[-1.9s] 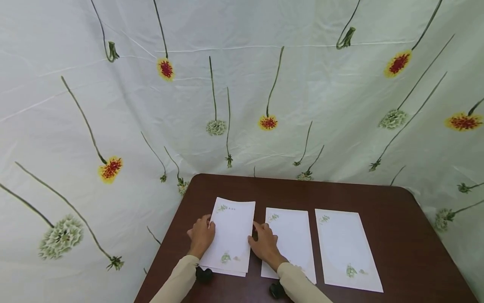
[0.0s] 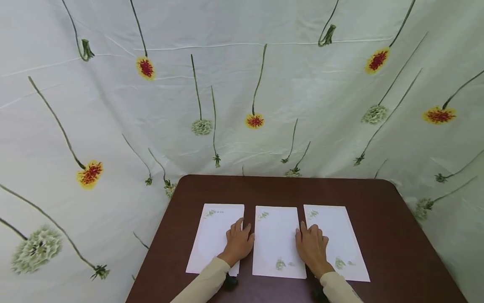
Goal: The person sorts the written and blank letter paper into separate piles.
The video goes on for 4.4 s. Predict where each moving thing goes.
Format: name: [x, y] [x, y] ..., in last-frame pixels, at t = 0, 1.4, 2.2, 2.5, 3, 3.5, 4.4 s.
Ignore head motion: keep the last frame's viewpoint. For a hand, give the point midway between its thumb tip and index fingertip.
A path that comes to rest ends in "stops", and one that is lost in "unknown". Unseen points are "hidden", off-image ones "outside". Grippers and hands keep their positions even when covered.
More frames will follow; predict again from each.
blank floral letter sheet: [278, 240] [278, 240] [278, 239] [279, 238] [289, 236] [308, 234] [333, 238]
left hand: [242, 228] [247, 230] [247, 230] [249, 228] [260, 223] [279, 219] [300, 228]
right hand: [290, 225] [289, 230] [289, 229] [289, 228] [296, 222] [317, 221] [345, 228]

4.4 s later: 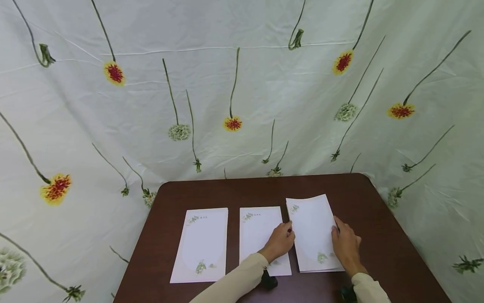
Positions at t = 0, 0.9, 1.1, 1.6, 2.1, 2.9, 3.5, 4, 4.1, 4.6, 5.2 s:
left hand: [283, 226] [287, 231] [286, 231] [285, 232] [255, 227] [234, 235] [235, 234] [233, 232] stops
right hand: [325, 222] [327, 225] [327, 226] [324, 228] [291, 223] [274, 233] [273, 232] [272, 231] [272, 231] [272, 232] [269, 226]

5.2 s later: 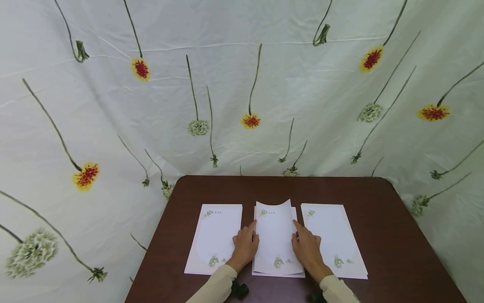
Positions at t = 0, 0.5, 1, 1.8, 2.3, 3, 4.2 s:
written floral letter sheet: [275, 238] [261, 233] [235, 231] [218, 237] stops
left hand: [247, 227] [232, 221] [206, 222] [189, 228] [187, 232] [195, 229] [244, 235]
right hand: [283, 226] [272, 224] [245, 222] [227, 230] [228, 234] [235, 228] [286, 232]

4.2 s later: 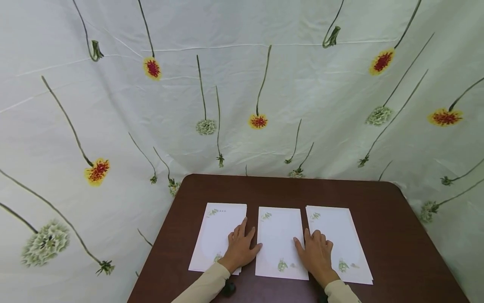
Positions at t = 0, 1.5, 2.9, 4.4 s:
blank floral letter sheet: [281, 242] [281, 242] [279, 237] [332, 236]
left hand: [248, 235] [252, 236] [247, 231] [299, 228]
right hand: [291, 234] [290, 235] [290, 228] [347, 230]

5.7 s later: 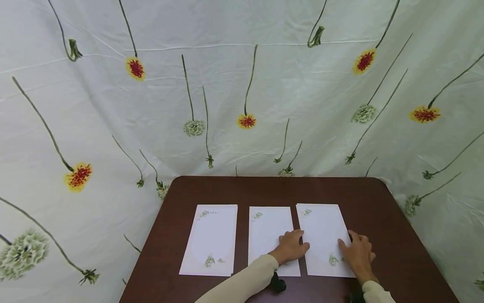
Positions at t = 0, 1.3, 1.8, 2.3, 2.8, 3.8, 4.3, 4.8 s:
blank floral letter sheet: [271, 238] [271, 238] [271, 238] [271, 238] [274, 241] [273, 238] [275, 238] [288, 234]
left hand: [296, 237] [240, 232] [243, 232] [241, 230] [242, 230] [242, 228] [246, 226] [260, 221]
right hand: [334, 235] [285, 235] [284, 236] [284, 234] [282, 232] [282, 228] [284, 226] [299, 221]

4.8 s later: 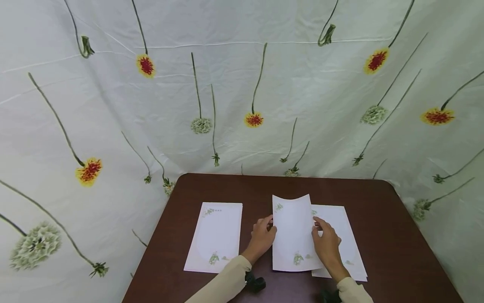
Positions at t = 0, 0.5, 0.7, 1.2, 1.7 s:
blank floral letter sheet: [293, 234] [317, 237] [325, 238] [329, 241] [330, 240]
left hand: [265, 220] [289, 226] [295, 228] [299, 231] [302, 233]
right hand: [305, 222] [329, 226] [334, 228] [336, 231] [339, 231]

